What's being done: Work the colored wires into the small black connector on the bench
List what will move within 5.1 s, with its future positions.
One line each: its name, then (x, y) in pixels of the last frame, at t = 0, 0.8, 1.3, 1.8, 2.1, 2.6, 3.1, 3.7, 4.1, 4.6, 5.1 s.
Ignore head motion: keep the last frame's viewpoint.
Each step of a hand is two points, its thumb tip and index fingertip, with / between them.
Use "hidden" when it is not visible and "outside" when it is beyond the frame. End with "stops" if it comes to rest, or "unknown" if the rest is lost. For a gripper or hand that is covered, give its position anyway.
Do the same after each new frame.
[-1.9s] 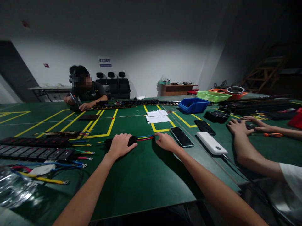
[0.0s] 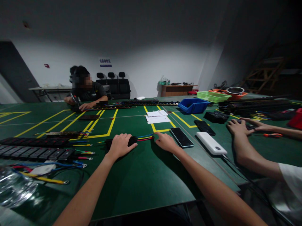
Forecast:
right hand: (158, 140)/(155, 133) (158, 141)/(154, 136) (158, 141)/(155, 138) (158, 140)/(156, 136) (157, 139)/(155, 135) (156, 137)/(152, 130) (156, 140)/(151, 127) (158, 141)/(154, 137) (158, 140)/(155, 132) (158, 141)/(153, 135) (157, 141)/(154, 137)

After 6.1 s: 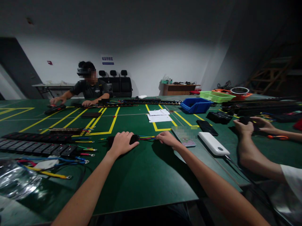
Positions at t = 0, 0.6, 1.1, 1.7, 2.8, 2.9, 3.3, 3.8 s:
right hand: (156, 137)/(158, 142) (160, 138)/(157, 136) (161, 137)/(158, 135) (161, 138)/(157, 136) (160, 138)/(156, 137) (160, 139)/(156, 137) (157, 136)/(157, 137) (155, 135)/(157, 134)

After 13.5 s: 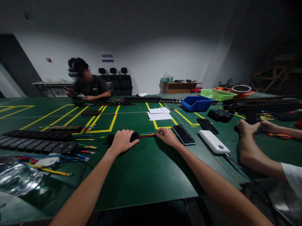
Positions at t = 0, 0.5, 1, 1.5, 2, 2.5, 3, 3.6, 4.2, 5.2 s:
right hand: (157, 134)/(158, 135) (158, 134)/(156, 131) (158, 135)/(157, 132) (159, 134)/(156, 133) (159, 135)/(155, 134) (159, 136)/(155, 132) (159, 136)/(155, 134) (157, 136)/(155, 129) (154, 135)/(153, 126) (158, 137)/(155, 131)

